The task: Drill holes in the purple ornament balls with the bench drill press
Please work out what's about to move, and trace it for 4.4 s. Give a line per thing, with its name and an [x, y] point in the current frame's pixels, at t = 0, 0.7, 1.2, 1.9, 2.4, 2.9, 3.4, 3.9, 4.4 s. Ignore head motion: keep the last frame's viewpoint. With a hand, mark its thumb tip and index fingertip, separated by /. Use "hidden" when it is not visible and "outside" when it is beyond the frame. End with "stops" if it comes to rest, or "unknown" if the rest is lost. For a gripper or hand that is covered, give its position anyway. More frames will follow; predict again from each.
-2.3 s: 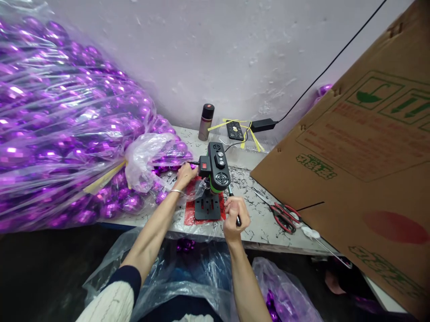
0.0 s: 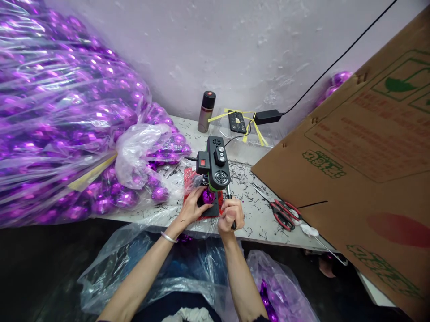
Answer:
purple ornament ball: hidden hidden hidden hidden [173, 157] [185, 196] [201, 193] stops
drill press lever with black grip: [233, 223] [231, 223] [242, 215] [239, 218] stops
left hand: [211, 203]/[208, 187] [210, 202]/[208, 187] [210, 202]/[207, 185] [173, 178]/[176, 174] [180, 157]/[171, 152] [180, 193]/[186, 192] [206, 199]/[199, 186] [208, 200]/[204, 185] [209, 202]/[202, 186]
right hand: [229, 211]/[221, 217] [230, 211]/[221, 217] [238, 199]/[227, 210] [235, 201]/[225, 212] stops

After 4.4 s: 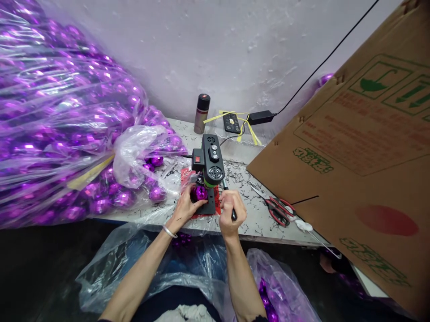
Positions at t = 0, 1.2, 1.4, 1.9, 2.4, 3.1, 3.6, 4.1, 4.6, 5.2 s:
purple ornament ball: hidden hidden hidden hidden hidden [156, 159] [165, 164] [194, 192] [201, 192] [204, 194]
left hand: [205, 200]/[198, 185] [208, 201]/[203, 186] [208, 201]/[203, 186] [208, 201]/[203, 186] [207, 201]/[202, 186] [162, 166]/[165, 163] [170, 167]/[163, 158] [198, 196]/[192, 184] [206, 199]/[200, 185] [207, 201]/[202, 186]
right hand: [228, 197]/[219, 208] [225, 206]/[217, 212] [225, 206]/[217, 213] [226, 208]/[216, 213] [230, 195]/[222, 208] [228, 197]/[220, 211] [229, 196]/[221, 211] [231, 188]/[225, 205] [230, 192]/[223, 207] [229, 192]/[223, 207]

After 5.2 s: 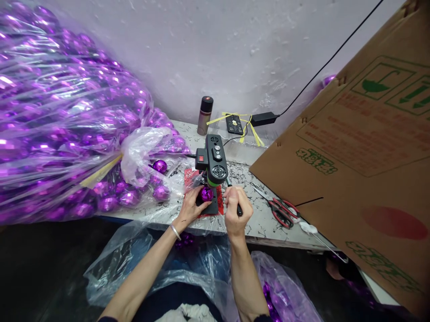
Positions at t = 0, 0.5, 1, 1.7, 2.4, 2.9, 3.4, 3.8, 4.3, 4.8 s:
purple ornament ball: [206, 194] [207, 194] [207, 194] [207, 194] [194, 225] hidden hidden hidden hidden hidden
purple ornament ball: [160, 167] [160, 167] [160, 167] [160, 167] [160, 167] [161, 165] [174, 179] [192, 196] [202, 190] [208, 194]
drill press lever with black grip: [239, 209] [230, 218] [229, 218] [229, 218] [236, 213] [234, 213] [237, 210] stops
left hand: [209, 201]/[204, 186] [208, 201]/[205, 187] [209, 201]/[205, 187] [209, 201]/[205, 186] [196, 235]/[192, 214] [164, 160]/[160, 164] [174, 179]/[171, 168] [189, 191]/[190, 186] [204, 195]/[197, 184] [209, 202]/[204, 188]
right hand: [232, 192]/[225, 206] [227, 203]/[218, 211] [227, 205]/[219, 212] [227, 206]/[219, 212] [233, 194]/[223, 207] [231, 196]/[222, 209] [233, 193]/[224, 207] [232, 191]/[225, 206] [231, 194]/[224, 206] [230, 195]/[223, 206]

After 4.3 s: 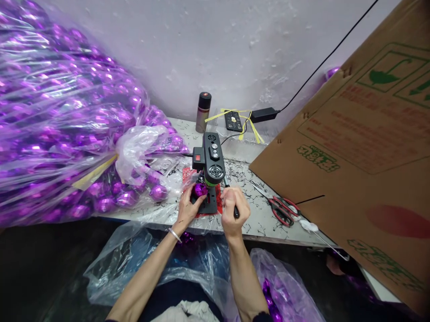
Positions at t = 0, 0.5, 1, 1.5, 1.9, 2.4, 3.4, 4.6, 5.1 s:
purple ornament ball: [200, 190] [206, 194] [206, 194] [206, 194] [206, 194] [196, 224] hidden hidden hidden
drill press lever with black grip: [236, 211] [236, 212] [229, 219] [227, 219] [222, 219] [236, 210] [233, 213] [239, 204] [237, 208]
left hand: [204, 194]/[196, 183] [208, 201]/[203, 187] [207, 201]/[203, 187] [207, 200]/[203, 187] [206, 200]/[203, 186] [198, 232]/[196, 213] unknown
right hand: [229, 194]/[222, 207] [229, 195]/[221, 207] [225, 206]/[217, 212] [225, 207]/[216, 213] [223, 207]/[216, 214] [230, 192]/[222, 205] [229, 197]/[220, 210] [233, 184]/[225, 201] [231, 189]/[224, 205]

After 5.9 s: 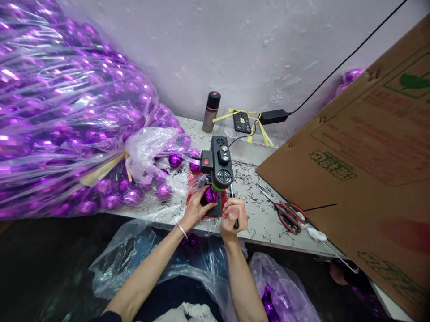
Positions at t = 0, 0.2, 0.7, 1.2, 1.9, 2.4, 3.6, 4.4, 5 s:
purple ornament ball: hidden hidden hidden hidden [195, 162] [189, 208] [211, 194] [210, 195] [208, 198]
drill press lever with black grip: [236, 223] [235, 223] [234, 223] [248, 212] [240, 218] [246, 214] [245, 217] [236, 222] [238, 221]
left hand: [215, 202]/[210, 186] [215, 203]/[210, 186] [214, 202]/[211, 186] [210, 211]/[205, 192] [200, 167]/[195, 163] [196, 208]/[189, 191] [216, 202]/[210, 185] stops
right hand: [233, 208]/[223, 215] [233, 210]/[223, 216] [233, 212]/[223, 216] [243, 195]/[232, 209] [237, 202]/[226, 213] [241, 194]/[232, 210] [239, 199]/[230, 212] [233, 211]/[224, 217] [236, 205]/[226, 214]

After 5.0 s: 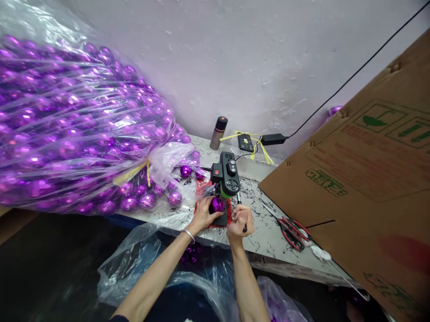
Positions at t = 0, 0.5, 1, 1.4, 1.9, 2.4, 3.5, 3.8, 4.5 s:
purple ornament ball: [216, 206] [200, 247] hidden hidden hidden hidden hidden hidden hidden
purple ornament ball: [185, 171] [185, 171] [189, 174] [212, 205] [218, 204] [218, 204] [213, 211] [201, 246] hidden
purple ornament ball: [200, 174] [200, 174] [200, 174] [200, 174] [200, 174] [200, 174] [200, 174] [200, 174] [196, 187]
drill press lever with black grip: [244, 227] [248, 222] [249, 222] [255, 215] [252, 220] [240, 230] [253, 216] [247, 222] [250, 219]
left hand: [221, 213]/[217, 197] [195, 191]/[192, 182] [193, 178]/[188, 168] [215, 211]/[209, 197] [220, 213]/[216, 198] [219, 212]/[216, 198] [214, 220]/[211, 204] [199, 209]/[200, 199] [201, 190]/[196, 178]
right hand: [242, 212]/[232, 221] [245, 206]/[235, 216] [245, 204]/[237, 218] [249, 197]/[242, 213] [247, 202]/[238, 214] [238, 217]/[229, 223] [248, 201]/[239, 214] [244, 207]/[235, 218] [246, 202]/[237, 215]

